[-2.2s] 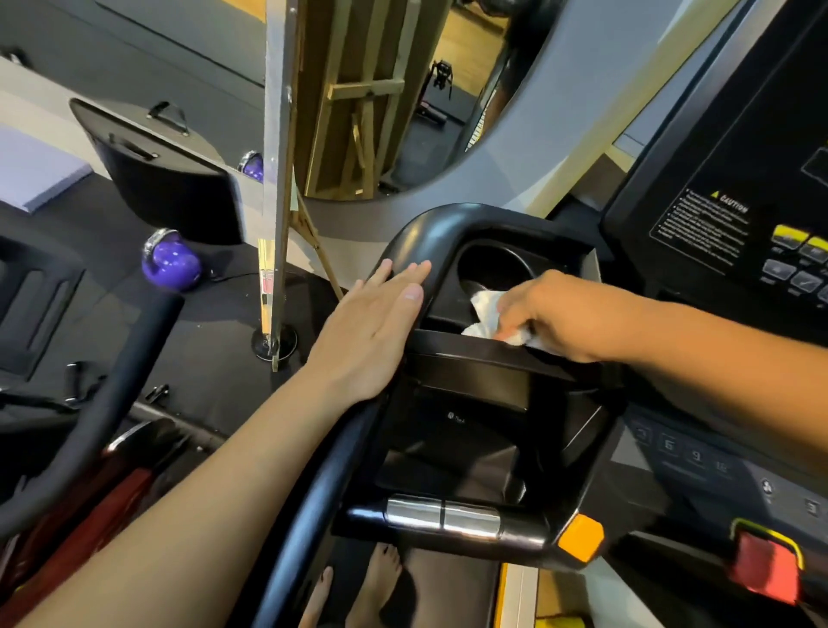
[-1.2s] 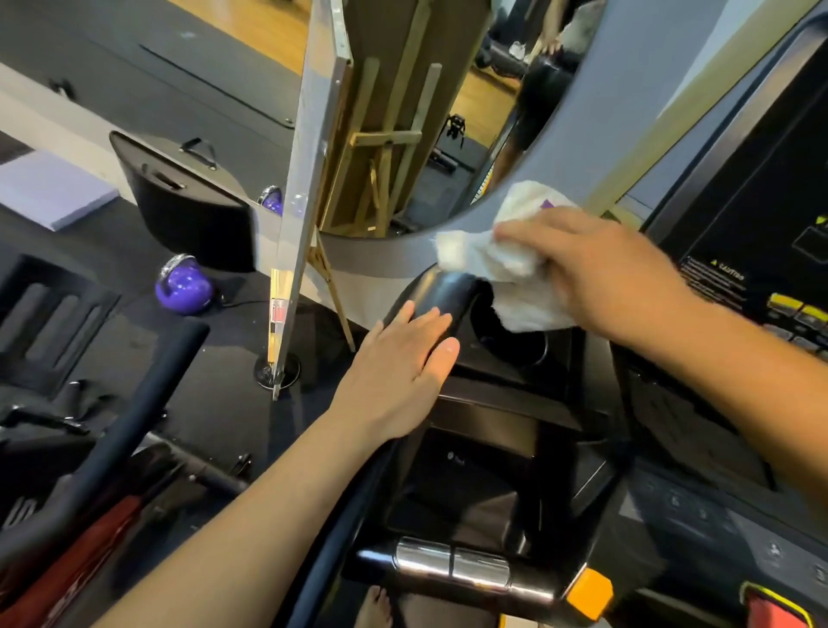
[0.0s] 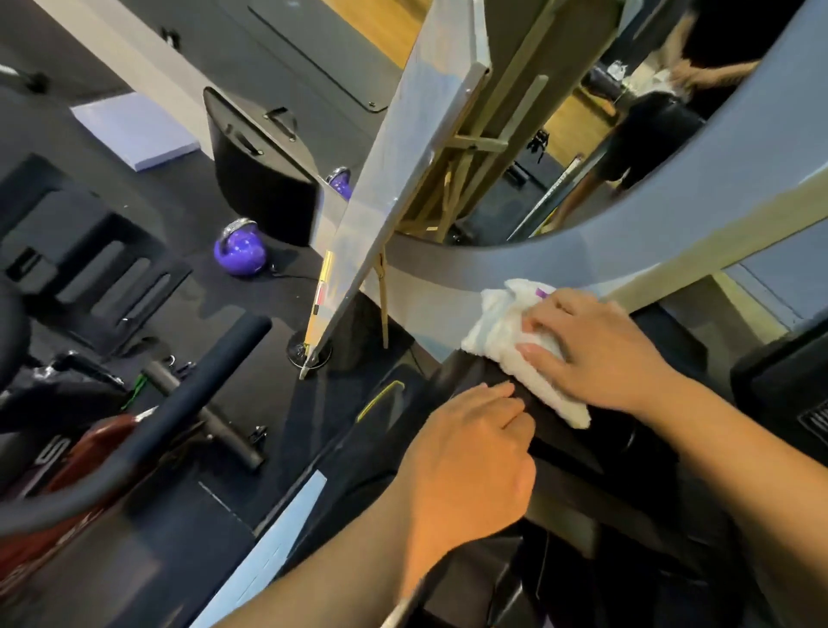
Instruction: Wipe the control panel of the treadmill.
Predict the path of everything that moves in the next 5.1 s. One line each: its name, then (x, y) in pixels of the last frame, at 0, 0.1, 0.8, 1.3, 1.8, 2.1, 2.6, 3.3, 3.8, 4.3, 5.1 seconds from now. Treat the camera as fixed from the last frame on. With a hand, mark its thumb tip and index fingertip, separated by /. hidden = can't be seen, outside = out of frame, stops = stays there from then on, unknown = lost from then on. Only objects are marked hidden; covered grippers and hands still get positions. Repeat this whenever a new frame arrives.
white cleaning cloth: (517, 337) (488, 331) (459, 351) (618, 357) (657, 428) (688, 522) (710, 525) (793, 609) (788, 588) outside (827, 610)
left hand: (521, 452)/(517, 446) (519, 450)/(515, 443) (509, 447)/(511, 471) (529, 434)/(527, 396) (568, 468)/(561, 402) (632, 534)/(616, 448) (643, 554)/(601, 491) (733, 615)/(710, 510) (757, 614)/(709, 497) outside/(761, 546) outside/(781, 559)
right hand: (523, 341)/(523, 330) (493, 339)/(477, 322) (454, 365)/(439, 361) (642, 324)/(638, 334) (662, 471)/(636, 426) (690, 586)/(660, 511) (727, 592)/(710, 515) outside/(778, 594) (800, 625)/(777, 573) outside/(813, 598) (812, 617)/(783, 606)

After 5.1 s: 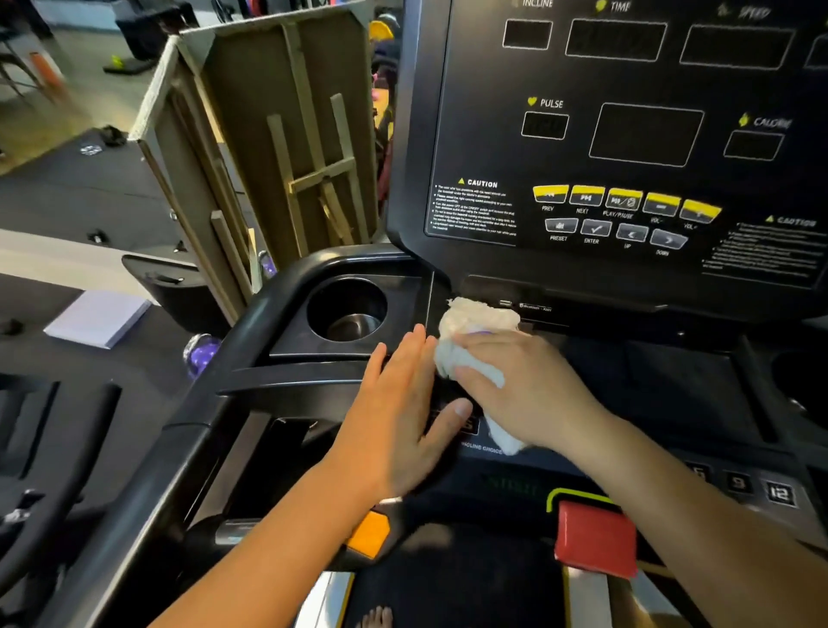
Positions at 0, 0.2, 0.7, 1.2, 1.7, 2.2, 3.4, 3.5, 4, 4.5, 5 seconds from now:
white cleaning cloth: (475, 352) (488, 355) (495, 339) (475, 344) (474, 356) (518, 376) (573, 376) (587, 384) (672, 393) (681, 400) (684, 376)
left hand: (462, 398)/(448, 336) (458, 395)/(432, 334) (452, 388)/(434, 330) (445, 371)/(441, 315) (448, 378)/(442, 314) (456, 379)/(445, 314) (535, 385)/(488, 348) (556, 394)/(509, 342) (558, 396)/(526, 338) stops
right hand: (458, 362)/(451, 368) (486, 364)/(481, 363) (497, 339)/(492, 348) (456, 343)/(464, 341) (461, 365)/(464, 368) (508, 386)/(511, 382) (547, 391)/(542, 393) (577, 397)/(569, 398) (656, 390)/(666, 398) (681, 378)/(688, 384) (687, 362)/(693, 364)

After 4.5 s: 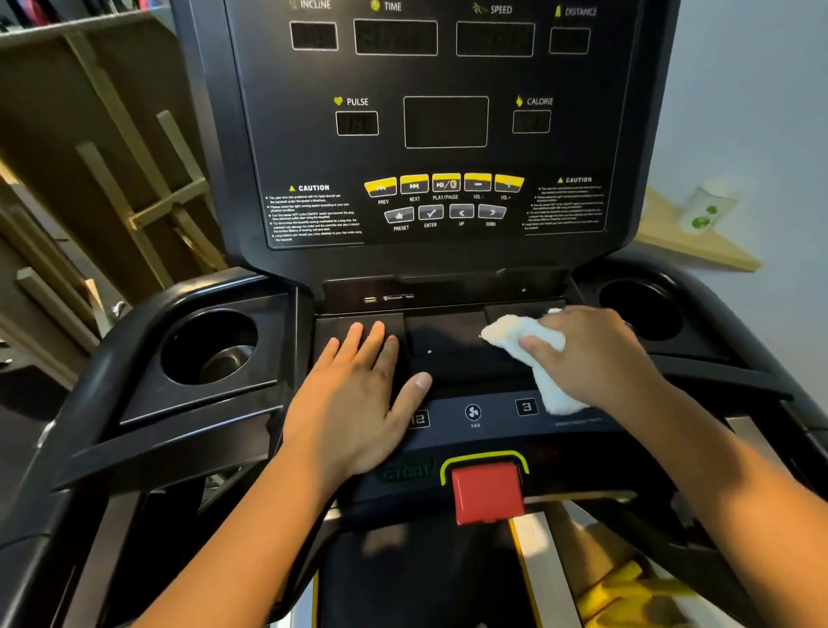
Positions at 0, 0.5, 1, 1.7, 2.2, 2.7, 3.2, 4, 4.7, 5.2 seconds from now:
white cleaning cloth: (533, 347) (532, 326) (481, 351) (469, 345) (490, 340) (529, 335) (533, 323) (549, 351) (598, 342) (613, 347)
left hand: (423, 375)/(395, 330) (423, 376)/(396, 331) (422, 369)/(393, 327) (408, 374)/(387, 341) (404, 367)/(382, 336) (405, 370)/(381, 327) (406, 368)/(386, 333) (427, 387)/(400, 337) (537, 399)/(492, 344) (619, 388)/(565, 322)
right hand: (527, 329)/(537, 332) (530, 314)/(538, 313) (476, 340)/(479, 336) (464, 355)/(460, 355) (483, 357)/(479, 356) (532, 345)/(528, 348) (541, 330)/(547, 332) (540, 359)/(550, 354) (595, 350)/(574, 329) (603, 343)/(592, 326)

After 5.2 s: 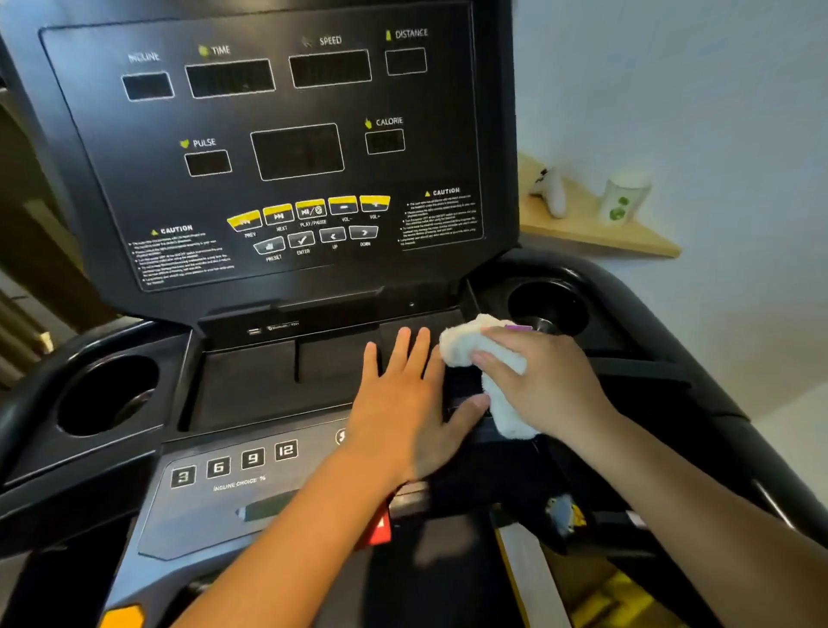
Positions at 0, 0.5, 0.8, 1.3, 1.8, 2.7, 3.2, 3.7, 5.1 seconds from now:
white cleaning cloth: (489, 355) (490, 343) (479, 305) (484, 306) (488, 306) (556, 304) (522, 330) (547, 336) (570, 355)
left hand: (480, 398)/(447, 334) (522, 387)/(493, 314) (517, 358)/(490, 302) (529, 364)/(485, 302) (526, 338)/(500, 310) (517, 338)/(492, 306) (513, 317)/(490, 305) stops
right hand: (475, 352)/(472, 335) (486, 357)/(490, 347) (480, 294)/(481, 296) (489, 301)/(492, 285) (495, 310)/(493, 290) (552, 286)/(558, 277) (520, 314)/(524, 330) (524, 339)/(529, 328) (581, 382)/(544, 339)

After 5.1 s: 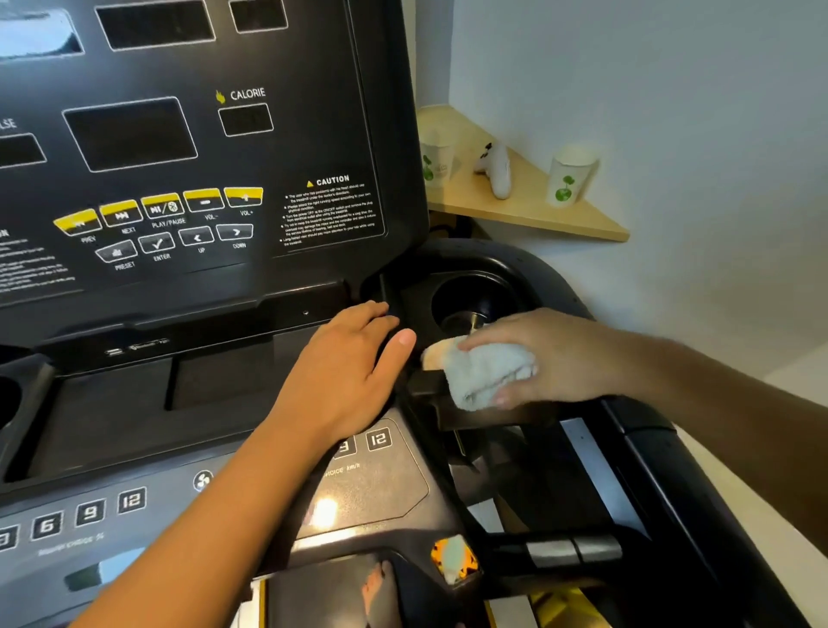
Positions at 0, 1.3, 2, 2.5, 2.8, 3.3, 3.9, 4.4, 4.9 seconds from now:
white cleaning cloth: (481, 368) (476, 360) (479, 358) (512, 374) (558, 330) (575, 315) (575, 303) (565, 300) (556, 287)
left hand: (406, 331)/(399, 314) (407, 331)/(406, 317) (406, 335)/(405, 323) (408, 338)/(405, 320) (434, 355)/(418, 322) (449, 367)/(435, 325) (523, 406)/(532, 325) (532, 402)/(535, 316) (559, 395)/(528, 310)
right hand: (490, 399)/(456, 348) (496, 366)/(461, 337) (517, 364)/(473, 339) (528, 457)/(494, 413) (543, 380)/(520, 351) (576, 352)/(569, 326) (578, 312)/(573, 287) (559, 312)/(556, 279) (550, 305)/(539, 274)

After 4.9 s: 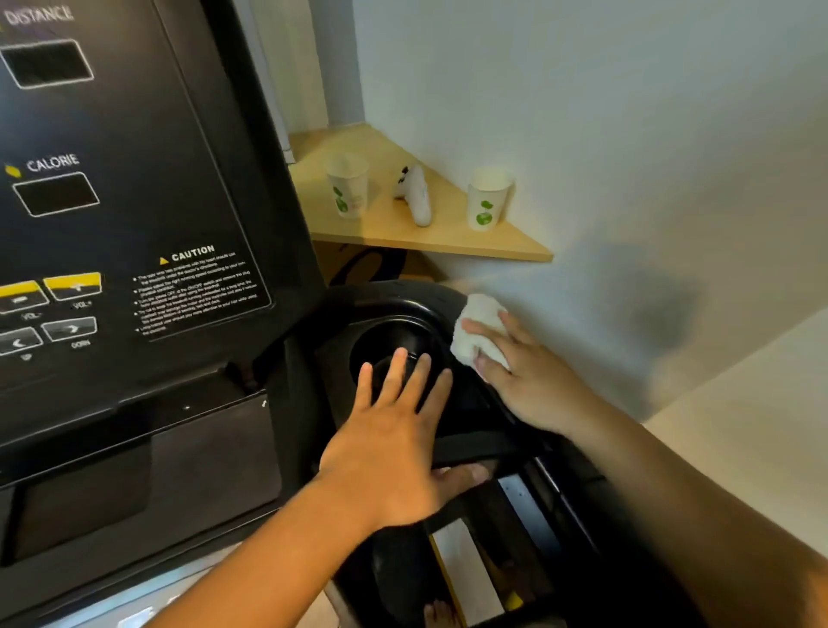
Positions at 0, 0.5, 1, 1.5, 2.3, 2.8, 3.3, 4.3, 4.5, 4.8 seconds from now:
white cleaning cloth: (480, 331) (463, 313) (340, 291) (515, 350) (523, 368) (524, 406) (548, 397) (485, 349) (496, 333) (468, 322)
left hand: (486, 466)/(450, 364) (484, 424)/(434, 347) (472, 406)/(422, 346) (476, 403)/(435, 358) (507, 404)/(491, 336) (512, 404)/(496, 339) (514, 405)/(498, 341) (457, 316)/(426, 271) (470, 340)/(436, 284) (477, 344)/(435, 287)
right hand: (475, 352)/(461, 317) (465, 342)/(446, 305) (327, 316)/(332, 301) (550, 327)/(499, 335) (511, 368)/(529, 323) (527, 399)/(529, 366) (545, 368)/(521, 392) (470, 306)/(468, 283) (487, 310)/(472, 317) (441, 280)/(430, 280)

